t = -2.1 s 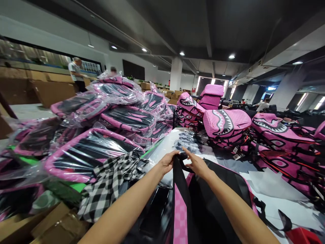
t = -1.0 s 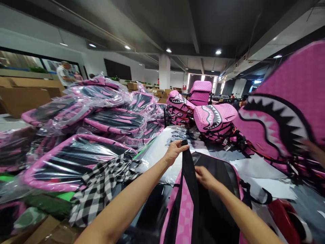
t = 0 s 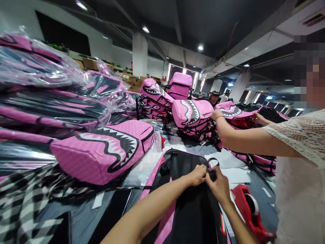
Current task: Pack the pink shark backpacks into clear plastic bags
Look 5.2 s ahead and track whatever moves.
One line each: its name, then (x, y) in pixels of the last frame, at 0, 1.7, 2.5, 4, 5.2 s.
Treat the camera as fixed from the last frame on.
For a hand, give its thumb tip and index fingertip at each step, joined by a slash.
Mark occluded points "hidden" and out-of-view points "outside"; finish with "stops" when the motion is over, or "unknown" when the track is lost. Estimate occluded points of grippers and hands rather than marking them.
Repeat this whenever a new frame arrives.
pink shark backpack: (184, 200) (169, 202) (175, 201) (182, 199) (183, 197)
left hand: (206, 180)/(209, 178) (167, 162)/(154, 152) (174, 169)/(176, 162) outside/(184, 240) outside/(184, 208)
right hand: (208, 172)/(210, 171) (193, 164)/(194, 153) (196, 176)/(196, 167) (183, 187)/(180, 180) (181, 200)/(174, 197)

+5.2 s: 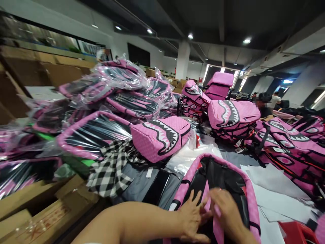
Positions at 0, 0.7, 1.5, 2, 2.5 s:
pink shark backpack: (216, 200) (204, 178) (212, 175) (216, 197) (216, 197)
clear plastic bag: hidden (186, 156) (204, 141) (223, 146) (224, 183)
left hand: outside/(213, 212) (221, 190)/(219, 172) (222, 195)/(220, 174) (233, 157)/(238, 167) (209, 174)/(205, 175)
right hand: (212, 202)/(205, 197) (197, 148)/(197, 148) (223, 127)/(227, 130) (245, 150)/(245, 156) (245, 195)/(241, 197)

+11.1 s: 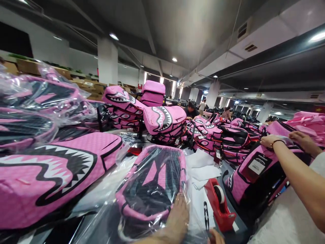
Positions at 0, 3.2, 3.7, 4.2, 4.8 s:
clear plastic bag: hidden (142, 224) (151, 213) (152, 213) (152, 203)
right hand: (236, 167)/(230, 167) outside outside unknown

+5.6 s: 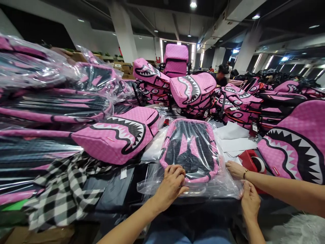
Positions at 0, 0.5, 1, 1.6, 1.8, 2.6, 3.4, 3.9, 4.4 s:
clear plastic bag: (189, 161) (190, 158) (186, 158) (187, 157) (186, 158) (190, 157) (196, 158) stops
left hand: (188, 187)/(184, 184) (186, 174)/(183, 179) (187, 174)/(183, 180) (187, 174)/(181, 180) (186, 174)/(182, 180) (186, 174)/(183, 179) (171, 169)/(170, 174) stops
right hand: (246, 181)/(241, 182) (240, 177)/(239, 181) (270, 174)/(270, 180) (279, 190)/(285, 198) (265, 187)/(268, 200) (208, 176)/(203, 171) unknown

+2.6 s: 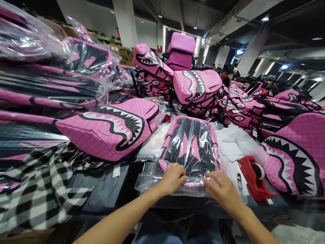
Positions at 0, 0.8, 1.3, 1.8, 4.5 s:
pink shark backpack: (190, 150) (193, 151) (193, 151) (193, 152) outside
clear plastic bag: (190, 159) (197, 161) (197, 162) (197, 163) hidden
left hand: (185, 176)/(183, 182) (171, 171)/(169, 176) (170, 170)/(168, 175) (170, 170)/(167, 176) outside

